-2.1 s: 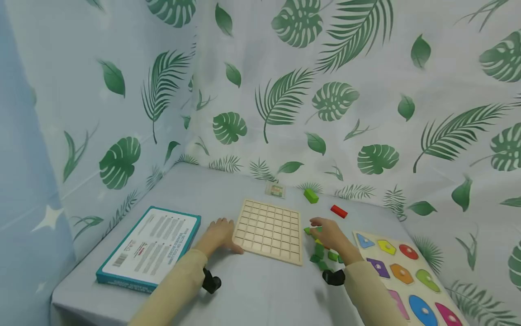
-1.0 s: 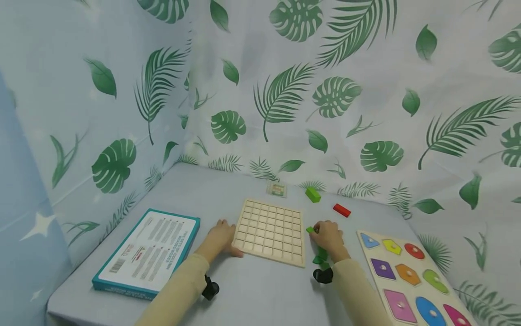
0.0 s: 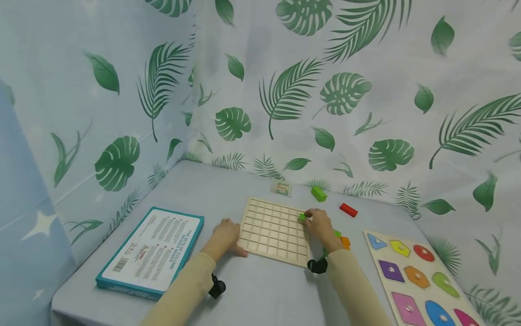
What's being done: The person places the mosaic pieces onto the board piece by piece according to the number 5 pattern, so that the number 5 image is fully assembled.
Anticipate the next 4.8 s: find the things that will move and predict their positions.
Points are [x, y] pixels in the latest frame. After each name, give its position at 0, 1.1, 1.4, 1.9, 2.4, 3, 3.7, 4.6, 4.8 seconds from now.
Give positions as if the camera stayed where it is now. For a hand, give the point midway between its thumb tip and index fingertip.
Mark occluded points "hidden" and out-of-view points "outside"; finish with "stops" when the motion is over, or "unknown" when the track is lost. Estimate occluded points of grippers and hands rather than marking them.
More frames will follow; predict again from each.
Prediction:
light green square tile: [338, 234] [338, 234] [338, 234] [338, 234] [338, 234] [338, 234] [337, 228] [322, 221] [311, 219]
right hand: [313, 216] [304, 217] [307, 215] [329, 220] [341, 225] [346, 229] [346, 228] [333, 218] [322, 215]

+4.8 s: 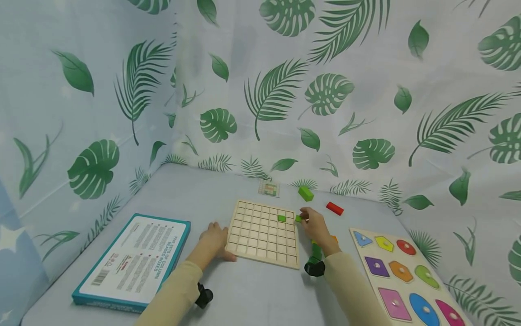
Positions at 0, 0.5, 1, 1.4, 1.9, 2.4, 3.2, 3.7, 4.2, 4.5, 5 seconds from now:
light green square tile: [299, 219] [287, 216] [278, 215] [275, 215] stops
light green square tile: [313, 235] [313, 235] [313, 235] [313, 235] [313, 235] [313, 235] [313, 235] [313, 235] [313, 235] [311, 232] [304, 224]
right hand: [310, 214] [297, 212] [287, 210] [285, 212] [282, 212] [286, 213] [314, 220] [325, 228] [321, 233] [318, 232] [313, 222]

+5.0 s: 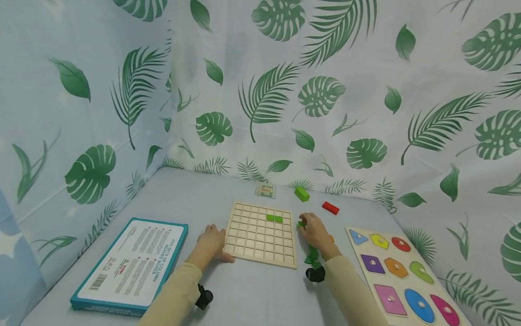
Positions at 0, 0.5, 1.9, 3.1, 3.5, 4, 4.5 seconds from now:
light green square tile: [300, 224] [292, 217] [266, 216] stops
right hand: [309, 221] [300, 216] [275, 213] [270, 212] [278, 213] [289, 212] [305, 216]

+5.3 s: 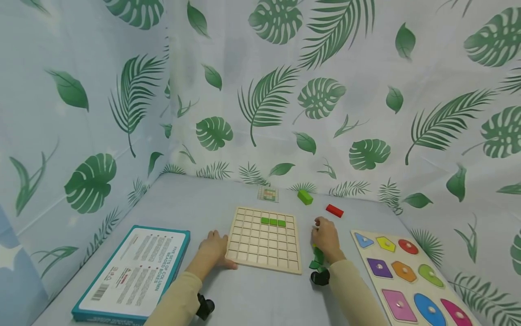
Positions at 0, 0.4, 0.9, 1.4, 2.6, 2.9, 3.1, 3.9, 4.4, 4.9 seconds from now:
dark green quarter-circle tile: [316, 228] [318, 229] [311, 228] [309, 227] [291, 222] [283, 221] [278, 221] [263, 220] [258, 219] [256, 219]
right hand: [323, 225] [326, 226] [319, 226] [317, 225] [303, 218] [295, 217] [291, 217] [274, 215] [269, 214] [267, 215]

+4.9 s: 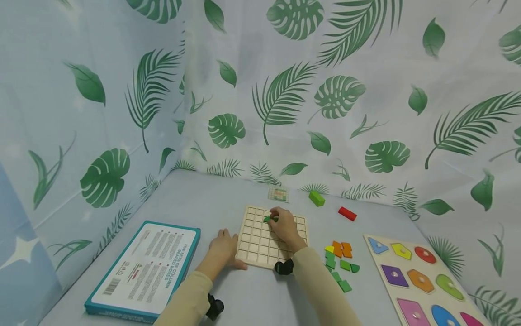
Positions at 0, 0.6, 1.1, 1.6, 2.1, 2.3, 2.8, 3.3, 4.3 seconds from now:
orange square tile: [347, 246] [347, 246] [347, 246] [347, 246] [347, 246] [347, 246] [347, 246] [346, 245] [337, 236]
right hand: [278, 215] [288, 215] [303, 218] [319, 222] [342, 230] [350, 234] [360, 240] [356, 243] [346, 232]

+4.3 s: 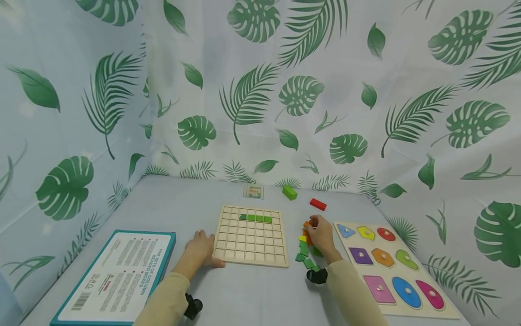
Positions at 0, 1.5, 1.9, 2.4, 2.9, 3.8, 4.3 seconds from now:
orange square tile: [308, 225] [257, 222] [249, 220] [243, 222] stops
right hand: [316, 221] [266, 218] [259, 216] [252, 217] [251, 217] [272, 216] [286, 220]

